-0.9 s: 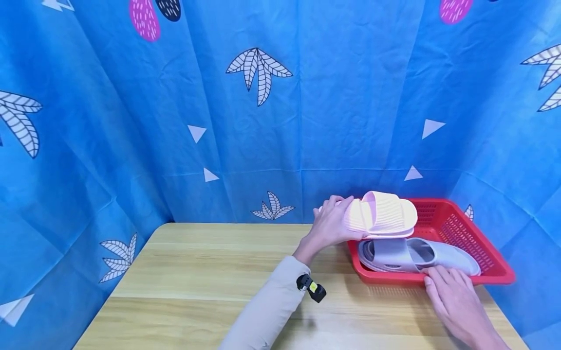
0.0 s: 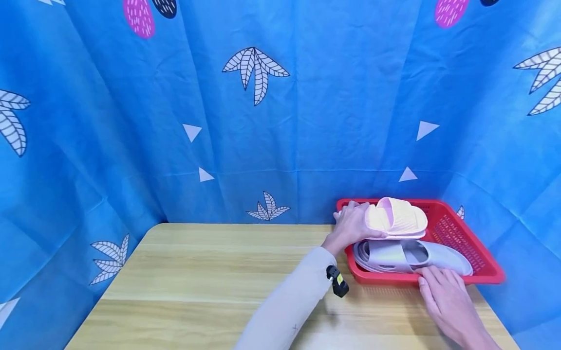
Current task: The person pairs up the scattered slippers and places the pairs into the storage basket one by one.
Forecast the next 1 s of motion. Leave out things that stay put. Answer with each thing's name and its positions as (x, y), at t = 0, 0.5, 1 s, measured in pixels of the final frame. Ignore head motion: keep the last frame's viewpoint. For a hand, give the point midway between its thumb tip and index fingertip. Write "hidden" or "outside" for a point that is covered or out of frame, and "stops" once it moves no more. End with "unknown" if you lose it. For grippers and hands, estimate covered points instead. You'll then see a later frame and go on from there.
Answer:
pair of pink slippers: (394, 218) (402, 221) (401, 229)

